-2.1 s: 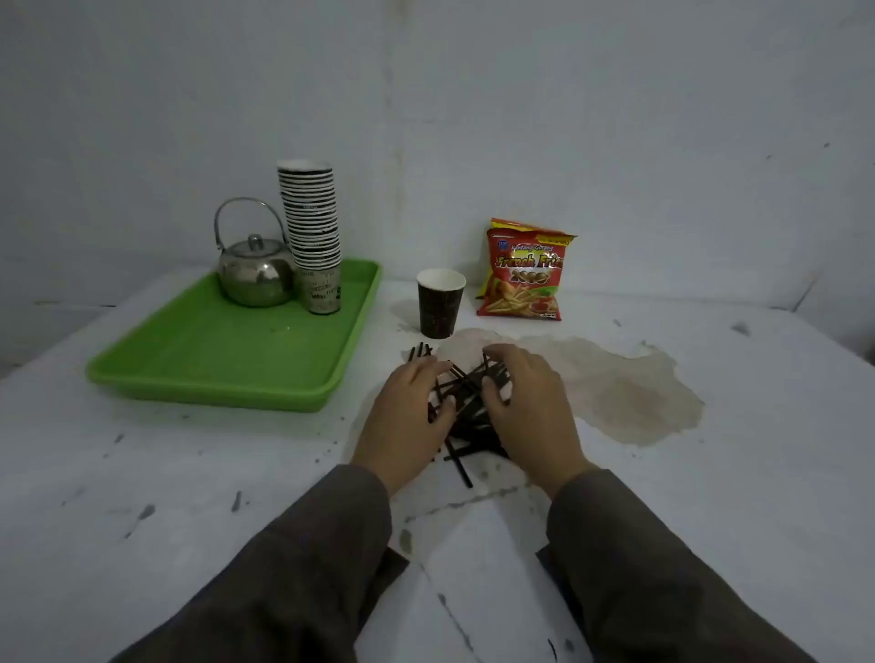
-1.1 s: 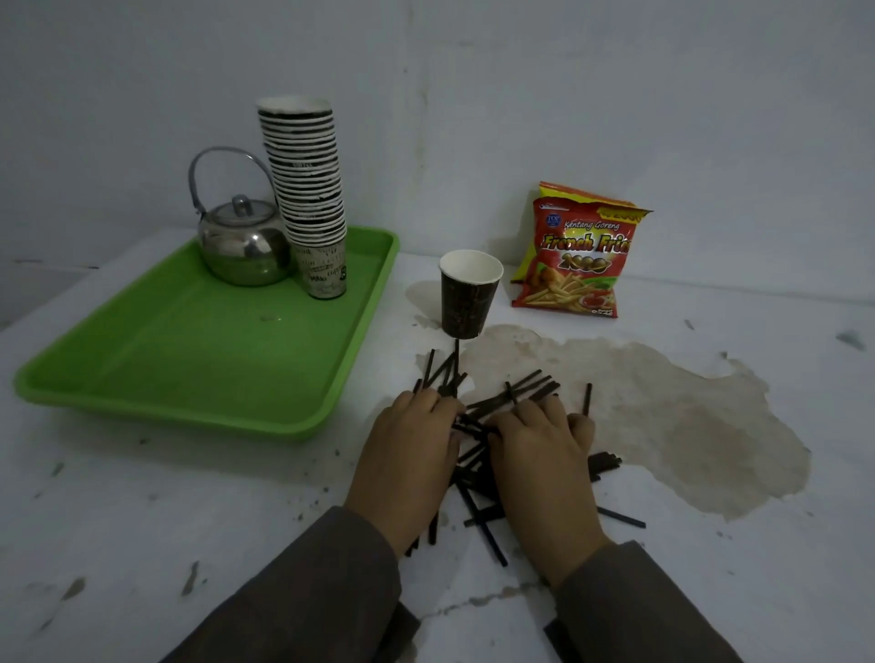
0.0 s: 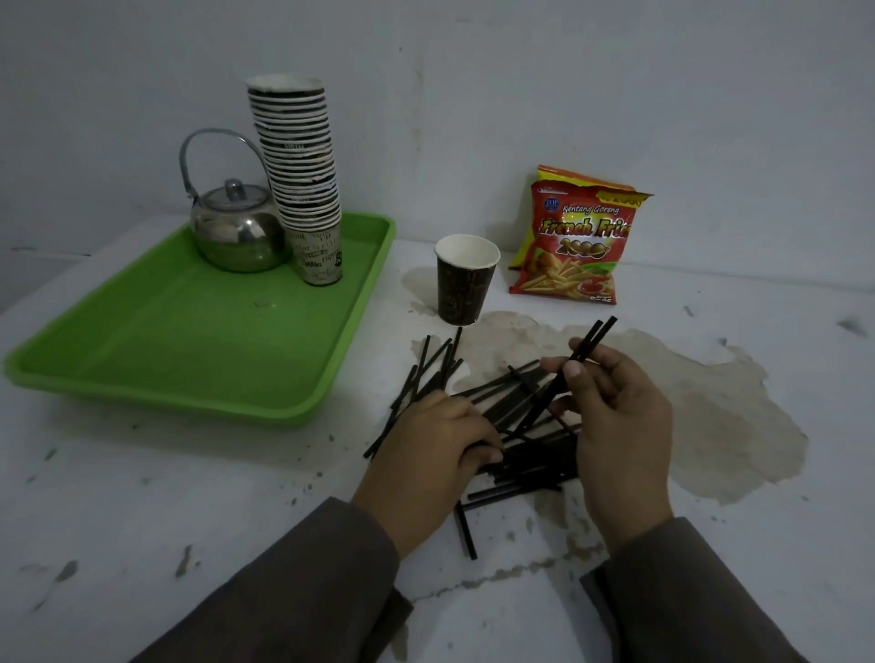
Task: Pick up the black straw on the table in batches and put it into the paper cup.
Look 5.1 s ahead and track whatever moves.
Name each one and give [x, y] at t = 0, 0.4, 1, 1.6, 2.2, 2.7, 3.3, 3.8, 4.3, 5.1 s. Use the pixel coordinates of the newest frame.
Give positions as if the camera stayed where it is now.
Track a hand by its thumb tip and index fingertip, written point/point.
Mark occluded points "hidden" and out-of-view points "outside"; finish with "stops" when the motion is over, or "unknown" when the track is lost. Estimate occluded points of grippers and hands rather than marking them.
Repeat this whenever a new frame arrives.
bunch of black straws: [563, 376] [592, 360] [529, 374] [588, 356] [507, 177] [481, 242] [474, 248] stops
bunch of black straws: hidden [465, 397] [463, 390] [458, 366] [469, 143] [465, 234] [466, 243] stops
left hand: [501, 442]/[506, 442] [453, 399]/[473, 383] [456, 386]/[473, 365] [460, 373]/[482, 336] [467, 142]/[477, 131] [460, 242]/[467, 238] [423, 299]/[431, 261] [411, 372]/[417, 365] [404, 380]/[410, 360] [434, 376]/[432, 364]
right hand: [571, 358]/[571, 337] [603, 346]/[604, 331] [526, 371]/[520, 373] [599, 339]/[602, 324] [505, 164]/[509, 158] [471, 250]/[472, 245] [489, 283]/[485, 264] [487, 416]/[478, 407] [487, 422]/[476, 409] [458, 429]/[451, 404]

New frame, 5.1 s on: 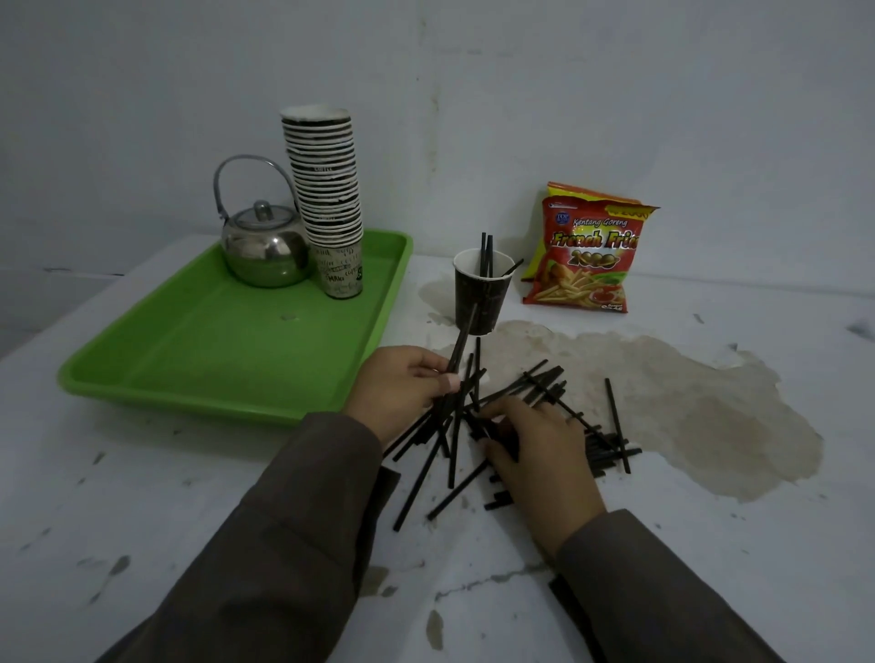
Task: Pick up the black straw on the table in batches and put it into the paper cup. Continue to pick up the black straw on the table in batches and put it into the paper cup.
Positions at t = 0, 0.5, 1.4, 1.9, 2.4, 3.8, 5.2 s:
bunch of black straws: [453, 369] [459, 374] [472, 204] [488, 237] [485, 257] hidden hidden
bunch of black straws: [506, 435] [538, 398] [571, 201] [505, 240] [500, 260] hidden hidden
bunch of black straws: hidden hidden hidden hidden hidden [539, 473] [551, 434]
left hand: [457, 381]/[455, 369] [467, 375]/[467, 367] [480, 217]/[488, 204] [492, 239]/[482, 236] [487, 248]/[477, 229] [493, 473]/[507, 465] [498, 472]/[517, 474]
right hand: [481, 431]/[475, 407] [526, 389]/[526, 378] [579, 187]/[574, 175] [502, 235]/[500, 233] [501, 235]/[508, 210] [525, 459]/[506, 444] [550, 431]/[534, 402]

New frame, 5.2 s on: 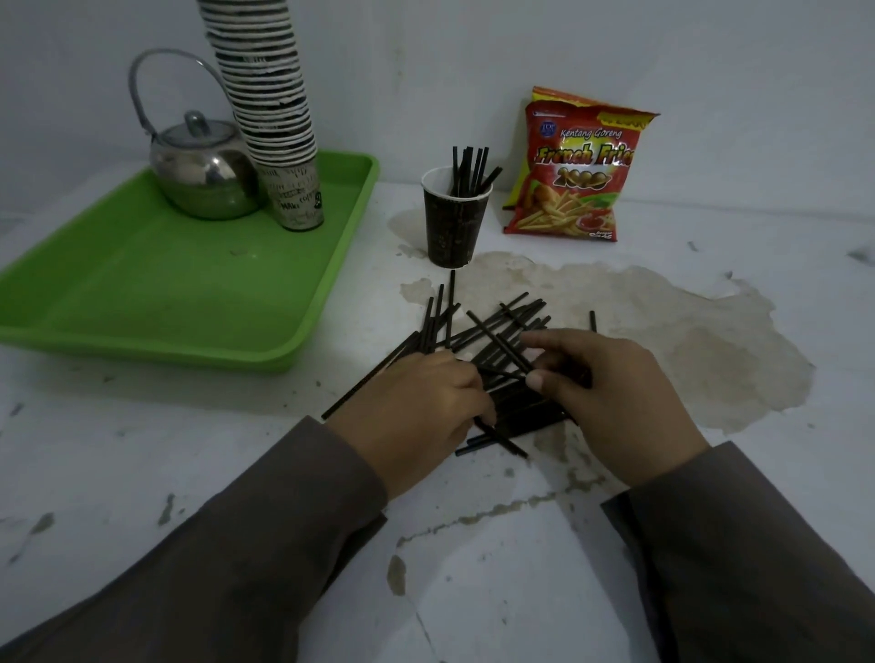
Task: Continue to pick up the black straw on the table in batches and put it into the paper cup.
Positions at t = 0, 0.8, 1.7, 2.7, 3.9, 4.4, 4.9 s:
bunch of black straws: [481, 425] [443, 329] [450, 107] [445, 158] hidden hidden hidden
bunch of black straws: [526, 369] [573, 312] [491, 103] [471, 157] hidden hidden hidden
bunch of black straws: hidden hidden hidden hidden [529, 404] [520, 409] [476, 297]
left hand: [469, 412]/[490, 413] [461, 326]/[481, 287] [454, 104]/[447, 11] [420, 180]/[441, 126] [542, 390]/[543, 375] [503, 388]/[508, 388] [454, 319]/[461, 315]
right hand: [526, 366]/[509, 335] [554, 320]/[546, 318] [486, 122]/[514, 10] [546, 200]/[524, 182] [564, 359]/[566, 347] [591, 357]/[571, 339] [533, 387]/[520, 381]

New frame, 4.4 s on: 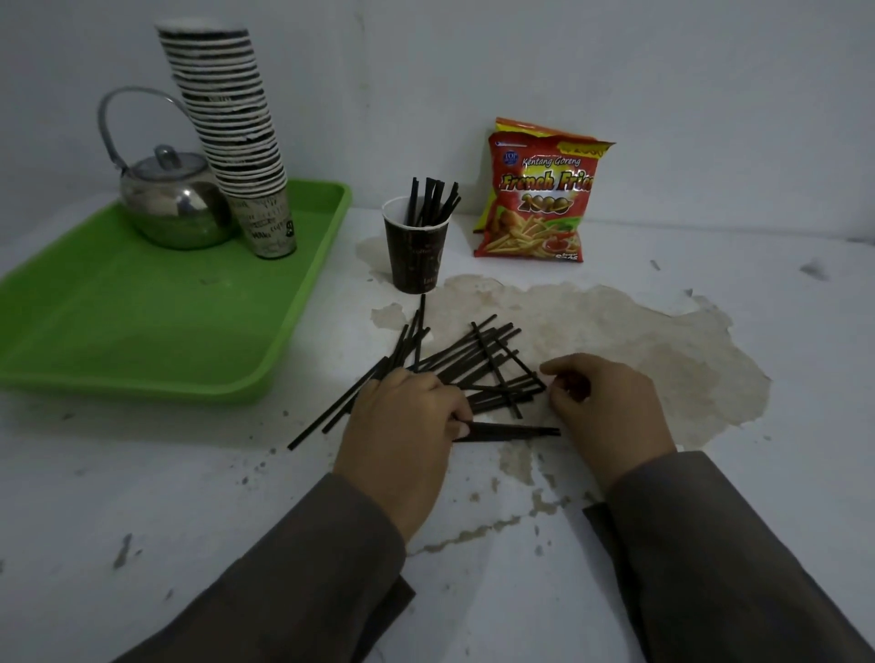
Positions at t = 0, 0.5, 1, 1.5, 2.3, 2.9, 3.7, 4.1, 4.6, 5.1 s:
bunch of black straws: [485, 432] [437, 324] [399, 309] [389, 297] [375, 77] [406, 201] hidden hidden hidden hidden
bunch of black straws: hidden [475, 434] [469, 435] [534, 347] [490, 102] [430, 189] hidden hidden hidden hidden
left hand: [469, 412]/[474, 412] [416, 346]/[422, 342] [403, 329]/[406, 321] [399, 328]/[402, 300] [387, 112]/[393, 88] [412, 212]/[415, 199] [434, 390]/[445, 373] [460, 406]/[473, 386] [452, 407]/[461, 386] [453, 412]/[453, 372]
right hand: [555, 377]/[537, 359] [498, 410]/[487, 404] [467, 421]/[448, 408] [520, 359]/[509, 352] [467, 126]/[461, 118] [422, 196]/[436, 199] [483, 379]/[470, 368] [487, 419]/[477, 393] [492, 423]/[478, 405] [496, 432]/[497, 423]

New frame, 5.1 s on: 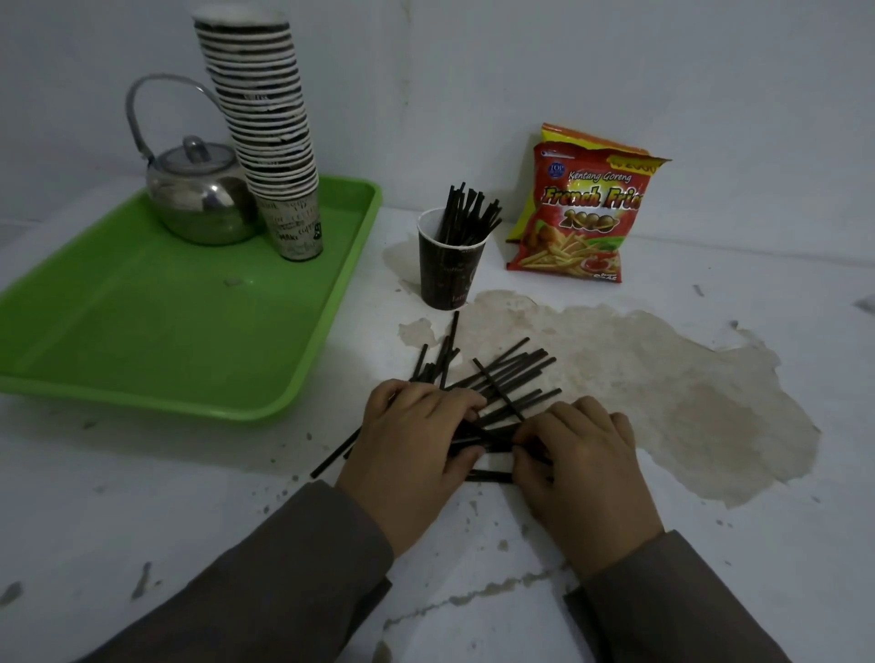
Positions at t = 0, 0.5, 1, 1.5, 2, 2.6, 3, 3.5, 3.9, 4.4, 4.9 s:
bunch of black straws: [520, 446] [557, 405] [590, 388] [596, 379] [597, 372] [520, 107] [462, 196] [460, 211] hidden hidden hidden
bunch of black straws: hidden hidden [484, 444] [485, 428] [459, 421] [445, 108] [455, 202] [449, 212] hidden hidden hidden
left hand: [482, 449]/[485, 405] [494, 445]/[487, 407] [485, 464]/[499, 451] [468, 435]/[482, 426] [450, 409]/[472, 405] [447, 125]/[450, 113] [453, 210]/[454, 204] [454, 216]/[460, 191] [432, 255]/[452, 233] [466, 443]/[481, 430] [477, 462]/[488, 444]
right hand: [525, 469]/[528, 462] [579, 417]/[550, 397] [579, 398]/[556, 402] [585, 396]/[570, 389] [577, 386]/[568, 376] [497, 132]/[497, 126] [460, 209]/[465, 208] [471, 180]/[467, 157] [529, 231]/[515, 211] [529, 460]/[519, 444] [506, 403]/[494, 383]

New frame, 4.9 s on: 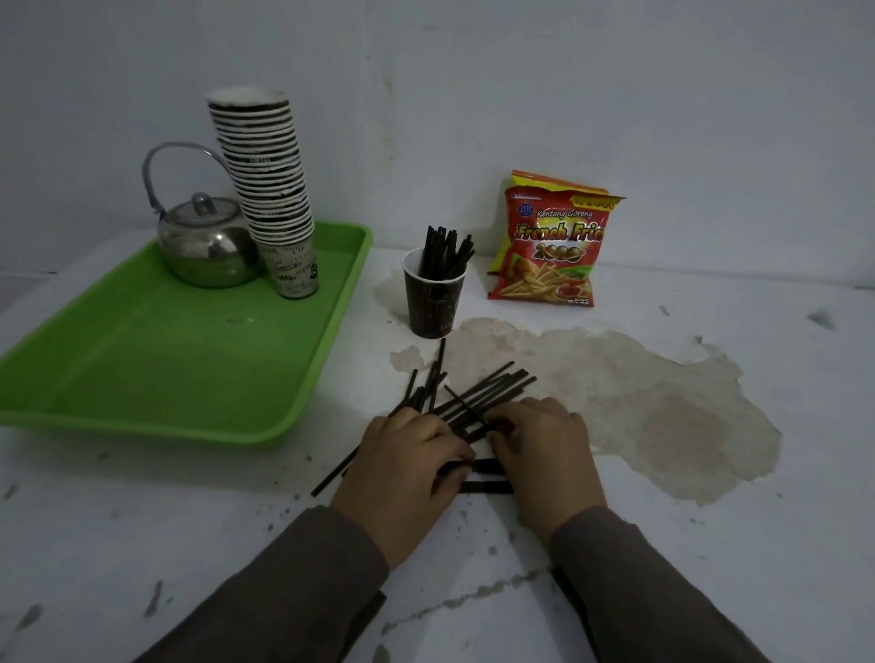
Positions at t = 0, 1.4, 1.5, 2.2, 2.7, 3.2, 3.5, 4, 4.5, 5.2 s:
bunch of black straws: [474, 466] [477, 434] [476, 435] [442, 200] [414, 175] [429, 235] [429, 243] hidden hidden hidden
bunch of black straws: [488, 425] [514, 431] [497, 435] [478, 189] [465, 180] [449, 224] [446, 242] hidden hidden hidden
bunch of black straws: [417, 398] [417, 398] [417, 398] [417, 398] [417, 398] [417, 398] [417, 398] [417, 398] [401, 400] [419, 423]
left hand: [466, 475]/[475, 458] [478, 450]/[484, 443] [488, 453]/[494, 446] [445, 208]/[441, 189] [423, 176]/[423, 171] [435, 258]/[429, 244] [427, 238]/[428, 235] [413, 273]/[435, 255] [422, 420]/[434, 392] [412, 424]/[424, 421]
right hand: [491, 420]/[480, 402] [506, 453]/[503, 439] [492, 453]/[487, 443] [470, 200]/[468, 189] [461, 187]/[454, 179] [446, 230]/[455, 185] [443, 236]/[444, 196] [478, 246]/[467, 213] [470, 463]/[455, 439] [472, 508]/[469, 492]

